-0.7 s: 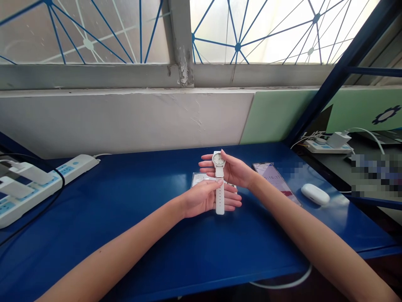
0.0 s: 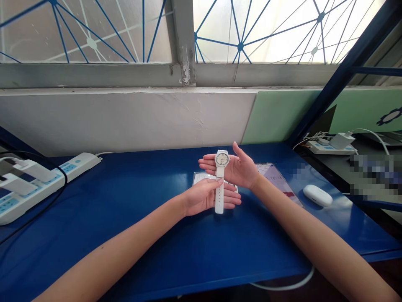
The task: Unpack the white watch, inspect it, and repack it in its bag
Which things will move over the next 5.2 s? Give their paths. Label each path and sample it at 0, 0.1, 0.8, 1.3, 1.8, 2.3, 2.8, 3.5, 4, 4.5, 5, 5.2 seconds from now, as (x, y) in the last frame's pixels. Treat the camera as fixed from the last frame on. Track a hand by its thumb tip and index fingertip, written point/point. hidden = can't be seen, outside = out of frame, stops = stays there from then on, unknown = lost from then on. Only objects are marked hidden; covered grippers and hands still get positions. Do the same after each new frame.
left hand: (223, 180)/(236, 191) (223, 179)/(236, 190) (224, 179)/(236, 190) (223, 179)/(235, 190) (224, 177)/(235, 185) (223, 174)/(230, 183) (229, 185)/(240, 189) (230, 188)/(240, 189) (230, 189)/(239, 191) (228, 187)/(238, 189) (227, 184)/(237, 189) (228, 188)/(236, 189)
right hand: (231, 143)/(206, 158) (232, 143)/(207, 158) (232, 143)/(207, 157) (226, 147)/(207, 156) (229, 147)/(210, 147) (227, 147)/(213, 150) (225, 147)/(214, 150) (222, 155)/(210, 151) (224, 152)/(209, 153) (225, 151)/(211, 152) (228, 145)/(210, 151) (227, 147)/(209, 153)

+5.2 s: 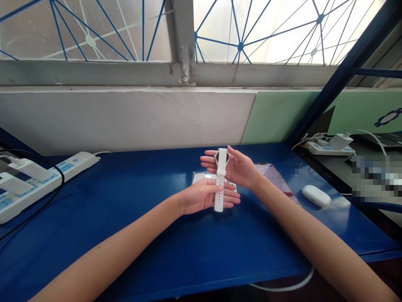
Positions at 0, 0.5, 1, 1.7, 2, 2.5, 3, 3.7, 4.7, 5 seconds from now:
white wristwatch: (221, 174) (220, 173) (220, 170) (221, 168) (221, 167) (222, 167) (222, 166) (217, 161) (219, 167) (219, 167)
left hand: (228, 188)/(236, 189) (227, 187)/(236, 188) (225, 183)/(235, 185) (225, 182)/(235, 185) (223, 181)/(233, 182) (224, 182)/(233, 182) (220, 174)/(231, 181) (223, 173)/(226, 168) (225, 176)/(232, 182) (226, 174)/(231, 181)
right hand: (226, 147)/(208, 153) (219, 160)/(208, 155) (222, 149)/(209, 149) (232, 142)/(211, 147) (237, 139)/(213, 146) (236, 140)/(214, 146) (232, 144)/(217, 147) (222, 151)/(214, 153) (243, 136)/(211, 145) (245, 134)/(212, 144)

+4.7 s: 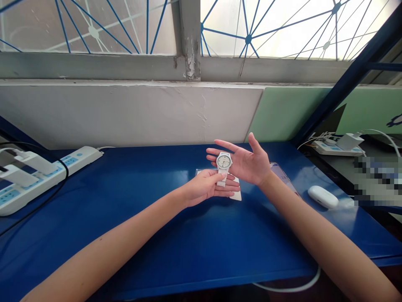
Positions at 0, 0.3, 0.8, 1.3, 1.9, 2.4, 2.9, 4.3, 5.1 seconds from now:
white wristwatch: (223, 164) (223, 164) (226, 167) (225, 163) (216, 153) (220, 164) (218, 170) (221, 177) (217, 180)
clear plastic bag with header card: (221, 184) (221, 184) (221, 184) (221, 184) (221, 184) (221, 184) (221, 184) (213, 183) (213, 186)
left hand: (229, 173)/(236, 180) (230, 172)/(235, 178) (230, 176)/(238, 184) (230, 172)/(236, 179) (222, 160)/(224, 165) (211, 169)/(216, 160) (213, 173)/(217, 164) (211, 190)/(205, 172) (212, 194)/(208, 173)
right hand: (250, 132)/(216, 142) (252, 130)/(216, 141) (248, 133)/(216, 150) (250, 133)/(218, 142) (258, 121)/(233, 128) (231, 160)/(225, 160) (225, 179)/(218, 170) (234, 184)/(225, 178) (226, 186)/(218, 183)

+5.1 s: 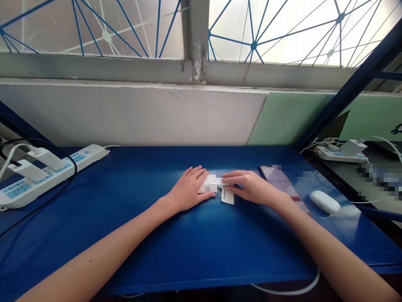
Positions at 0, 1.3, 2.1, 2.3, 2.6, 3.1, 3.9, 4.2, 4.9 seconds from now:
right hand: (228, 187)/(221, 184) (223, 184)/(218, 186) (225, 185)/(223, 187) (224, 185)/(223, 189) (222, 190)/(217, 189) (224, 189)/(216, 186) (223, 193)/(217, 194) (224, 189)/(217, 185) (226, 190)/(217, 184)

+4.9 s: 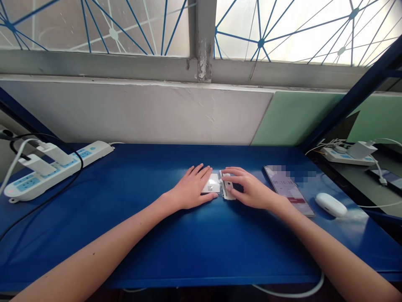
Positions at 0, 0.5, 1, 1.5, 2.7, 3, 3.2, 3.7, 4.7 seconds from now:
right hand: (229, 190)/(220, 182) (227, 194)/(217, 182) (227, 196)/(218, 182) (226, 195)/(215, 181) (228, 197)/(216, 180) (228, 198)/(216, 182) (227, 196)/(214, 183) (225, 188)/(216, 188) (221, 193)/(214, 180)

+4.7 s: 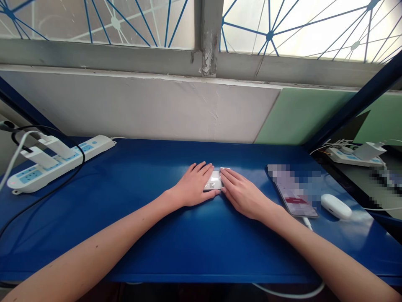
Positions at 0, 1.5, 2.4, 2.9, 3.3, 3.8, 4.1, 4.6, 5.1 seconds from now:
white wristwatch: hidden hidden (231, 178) (223, 183) stops
clear plastic bag with header card: (216, 180) (221, 180) (230, 176) (222, 182) stops
left hand: (220, 191)/(216, 169) (219, 189)/(217, 168) (205, 171)/(210, 154) (219, 191)/(224, 177) (221, 191)/(224, 170) (216, 199)/(212, 165) (217, 200)/(215, 165) (216, 203)/(215, 167) (216, 199)/(215, 165)
right hand: (223, 191)/(217, 177) (235, 174)/(224, 167) (247, 159)/(244, 156) (237, 169)/(229, 162) (228, 194)/(222, 170) (229, 203)/(226, 165) (233, 203)/(227, 165) (236, 202)/(230, 165) (239, 205)/(230, 165)

